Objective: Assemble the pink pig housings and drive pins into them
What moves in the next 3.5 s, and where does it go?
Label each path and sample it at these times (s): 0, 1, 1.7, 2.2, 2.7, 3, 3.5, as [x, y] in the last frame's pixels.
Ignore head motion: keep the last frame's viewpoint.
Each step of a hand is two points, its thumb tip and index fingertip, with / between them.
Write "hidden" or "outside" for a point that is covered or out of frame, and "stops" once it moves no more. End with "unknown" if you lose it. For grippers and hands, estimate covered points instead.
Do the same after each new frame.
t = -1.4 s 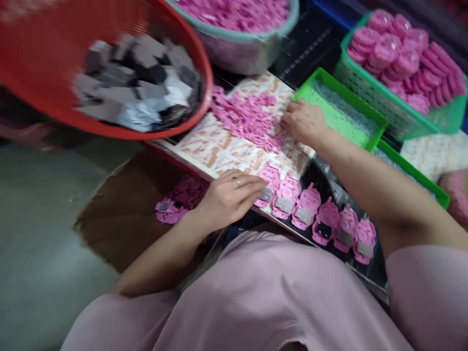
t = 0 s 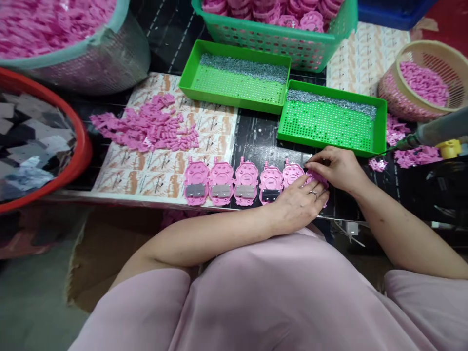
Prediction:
bunch of small pink plastic clips: [378, 164] [389, 160] [392, 173] [384, 179] [376, 171] [346, 170] [341, 169]
left hand: [319, 201]/[326, 193] [319, 203]/[324, 193] [318, 203]/[325, 193] [319, 209]/[325, 199] [317, 210]/[324, 201] stops
right hand: [305, 163]/[305, 164] [378, 156]/[393, 141] [355, 178]/[352, 167] [359, 187]/[359, 179] [354, 172]/[350, 165] [332, 166]/[333, 167] [332, 169]/[325, 167]

